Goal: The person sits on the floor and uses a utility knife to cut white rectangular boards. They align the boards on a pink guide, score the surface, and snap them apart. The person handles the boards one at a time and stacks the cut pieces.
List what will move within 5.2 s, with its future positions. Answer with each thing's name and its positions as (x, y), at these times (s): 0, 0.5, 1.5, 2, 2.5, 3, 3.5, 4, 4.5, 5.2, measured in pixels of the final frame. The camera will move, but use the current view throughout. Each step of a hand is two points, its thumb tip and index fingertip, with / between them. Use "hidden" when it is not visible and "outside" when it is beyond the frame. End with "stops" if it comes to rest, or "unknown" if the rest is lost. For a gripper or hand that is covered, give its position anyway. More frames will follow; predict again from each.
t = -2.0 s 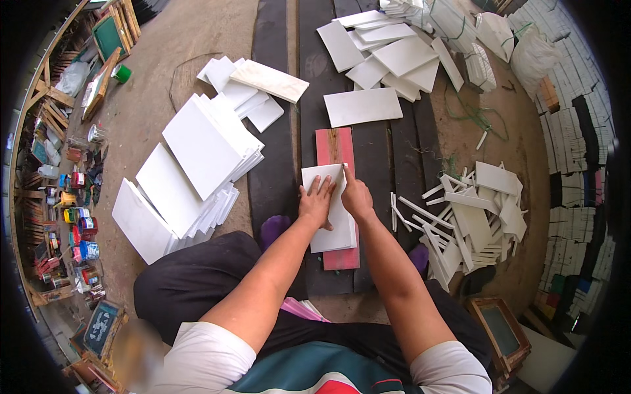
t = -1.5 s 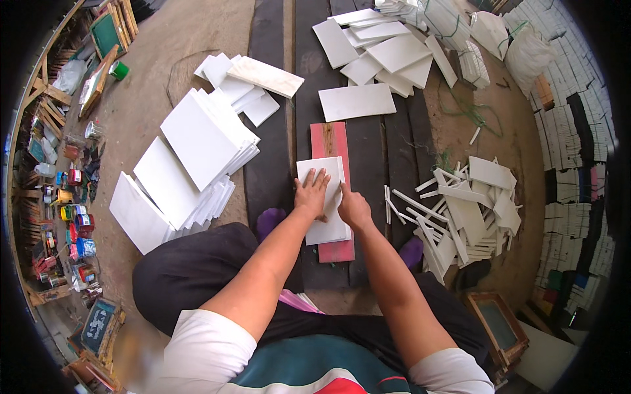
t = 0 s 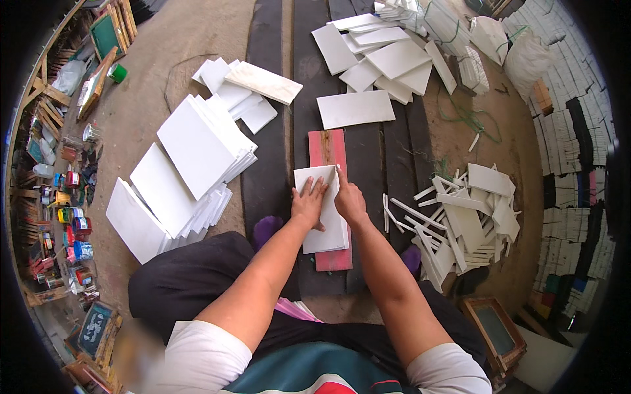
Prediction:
red utility knife: (338, 172) (337, 170) (346, 249) (355, 231) (337, 171) (337, 177) (337, 170) (336, 169) (339, 188) (353, 222)
long white offcut strip: hidden hidden hidden hidden hidden hidden (345, 216) (345, 216) (345, 216) (345, 203)
right hand: (342, 190)/(341, 169) (336, 183)/(339, 168) (347, 265)/(349, 243) (360, 248)/(359, 225) (342, 189)/(340, 167) (338, 189)/(338, 175) (342, 184)/(339, 165) (340, 185)/(338, 165) (342, 201)/(341, 186) (341, 231)/(350, 233)

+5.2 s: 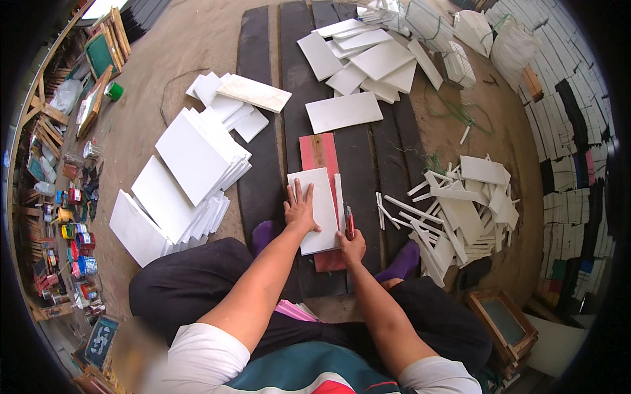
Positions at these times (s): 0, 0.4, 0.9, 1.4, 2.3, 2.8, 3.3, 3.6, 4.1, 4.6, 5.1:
red utility knife: (350, 223) (353, 225) (411, 201) (342, 230) (377, 186) (366, 183) (375, 192) (375, 193) (373, 192) (362, 188) (361, 201)
white rectangular board: (314, 211) (314, 211) (313, 211) (312, 209) (337, 208) (322, 221) (325, 226) (326, 228) (328, 229) (324, 229) (300, 213)
white rectangular board: hidden hidden hidden hidden (343, 175) (325, 175) (329, 175) (331, 176) hidden hidden hidden
long white offcut strip: (339, 204) (338, 205) (406, 194) (432, 178) stops
left hand: (318, 232)/(310, 182) (318, 231)/(297, 185) (316, 230)/(293, 184) (316, 228)/(290, 186) (326, 211)/(324, 204) (306, 190)/(292, 162) (301, 193)/(291, 165) (303, 194)/(294, 167) (305, 195)/(296, 168) (312, 189)/(307, 181) (262, 192)/(262, 191)
right hand: (338, 233)/(348, 235) (341, 233)/(352, 235) (405, 199)/(406, 198) (332, 234)/(341, 234) (365, 185)/(364, 183) (347, 184)/(348, 182) (355, 191)/(371, 164) (358, 190)/(374, 165) (359, 189)/(371, 167) (350, 187)/(365, 167) (340, 212)/(347, 210)

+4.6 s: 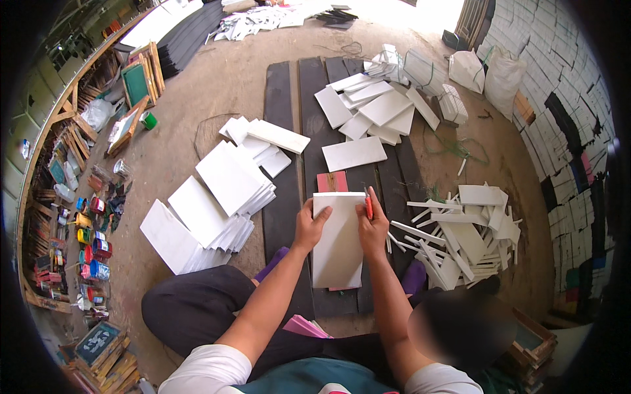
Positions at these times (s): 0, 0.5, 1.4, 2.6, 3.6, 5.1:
red utility knife: (369, 206) (370, 226) (364, 234) (350, 222) (350, 230) (351, 261)
white rectangular board: (338, 240) (317, 236) (312, 230) (312, 241) stops
left hand: (329, 206)/(324, 202) (285, 217)/(285, 218) (278, 218)/(277, 219) (332, 255)/(337, 231) stops
right hand: (359, 205)/(370, 189) (352, 235)/(358, 235) (349, 235)/(354, 233) (339, 232)/(341, 230) (347, 245)/(355, 229) (348, 274)/(354, 257)

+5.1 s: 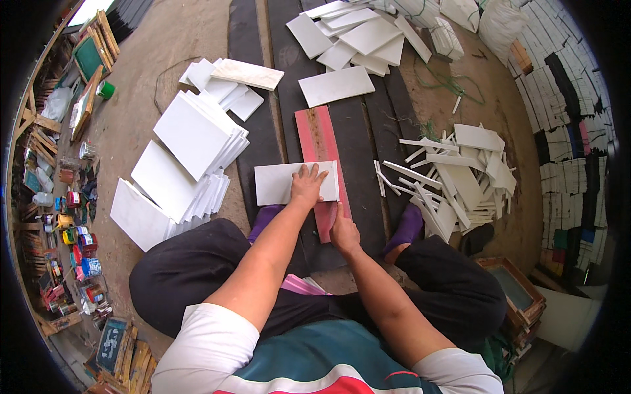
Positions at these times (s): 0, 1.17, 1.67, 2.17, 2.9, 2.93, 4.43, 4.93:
red utility knife: (340, 208) (335, 169) (337, 198) (339, 210) (335, 172) (335, 172) (345, 181) (336, 169)
right hand: (338, 223)/(344, 203) (334, 182)/(337, 164) (338, 209)/(341, 194) (341, 226)/(345, 204) (336, 186)/(339, 168) (336, 185)/(339, 167) (346, 192)/(346, 178) (336, 181)/(339, 164)

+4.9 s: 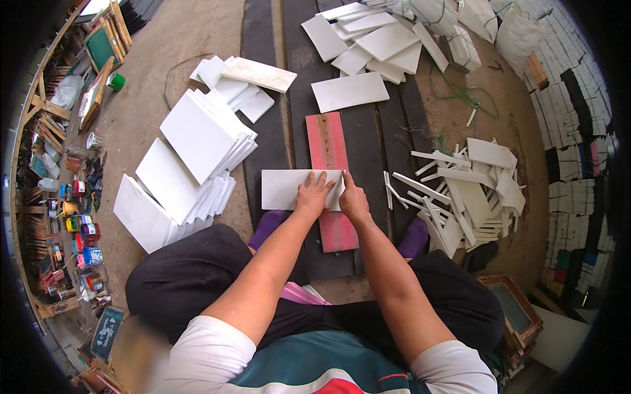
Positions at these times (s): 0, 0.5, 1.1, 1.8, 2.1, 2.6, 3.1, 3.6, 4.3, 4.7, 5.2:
red utility knife: (344, 177) (343, 197) (345, 222) (343, 177) (343, 177) (344, 202) (344, 176) (344, 178) (355, 207) (396, 193) (338, 185)
short white offcut strip: hidden hidden hidden hidden hidden (345, 183) hidden hidden (347, 204) (388, 187) hidden
left hand: (325, 208)/(334, 180) (325, 208)/(333, 180) (326, 209)/(334, 179) (326, 208)/(334, 180) (325, 207)/(335, 181) (325, 208)/(333, 180) (326, 208)/(335, 180) (326, 208)/(334, 181) (323, 208)/(322, 184) (322, 207)/(313, 191) (302, 195)/(303, 206)
right hand: (344, 190)/(348, 172) (341, 205)/(345, 193) (347, 233)/(351, 215) (344, 188)/(347, 170) (340, 185)/(346, 172) (343, 214)/(349, 196) (346, 188)/(348, 170) (342, 186)/(346, 176) (343, 219)/(356, 218) (378, 196)/(378, 202) (328, 197)/(341, 189)

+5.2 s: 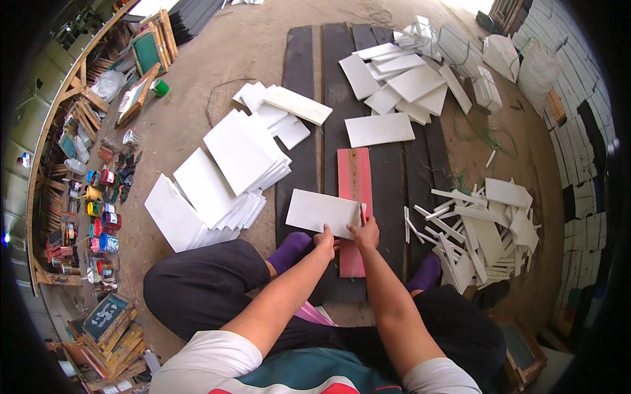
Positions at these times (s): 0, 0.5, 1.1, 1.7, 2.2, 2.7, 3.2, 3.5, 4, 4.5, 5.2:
red utility knife: (363, 215) (383, 220) (383, 195) (299, 162) (386, 208) (383, 185) (387, 177) stops
white rectangular board: (323, 214) (344, 207) (347, 160) (251, 143) (345, 184) (353, 203) stops
white rectangular board: hidden hidden (315, 172) (219, 167) (223, 164) (223, 164) (223, 164) (223, 164) hidden hidden hidden
bunch of thin white scrap strips: (437, 229) (437, 229) (437, 229) (437, 229) (437, 229) (437, 229) (437, 229) (437, 229) (437, 229) (437, 235) (472, 236)
left hand: (328, 222)/(327, 233) (342, 218)/(337, 212) (313, 178)/(315, 179) (240, 185)/(219, 185) (338, 201)/(332, 195) (354, 192)/(342, 180) (384, 138)/(372, 122) (387, 140)/(375, 121) (379, 142)/(368, 120) (420, 199)/(425, 185) (449, 211)/(457, 202)
right hand: (352, 226)/(365, 220) (369, 225)/(378, 221) (369, 193)/(372, 197) (287, 165)/(296, 163) (371, 209)/(372, 209) (377, 194)/(384, 197) (386, 176)/(400, 175) (433, 116)/(439, 127) (408, 145)/(425, 135) (409, 241)/(408, 221) (458, 239)/(466, 226)

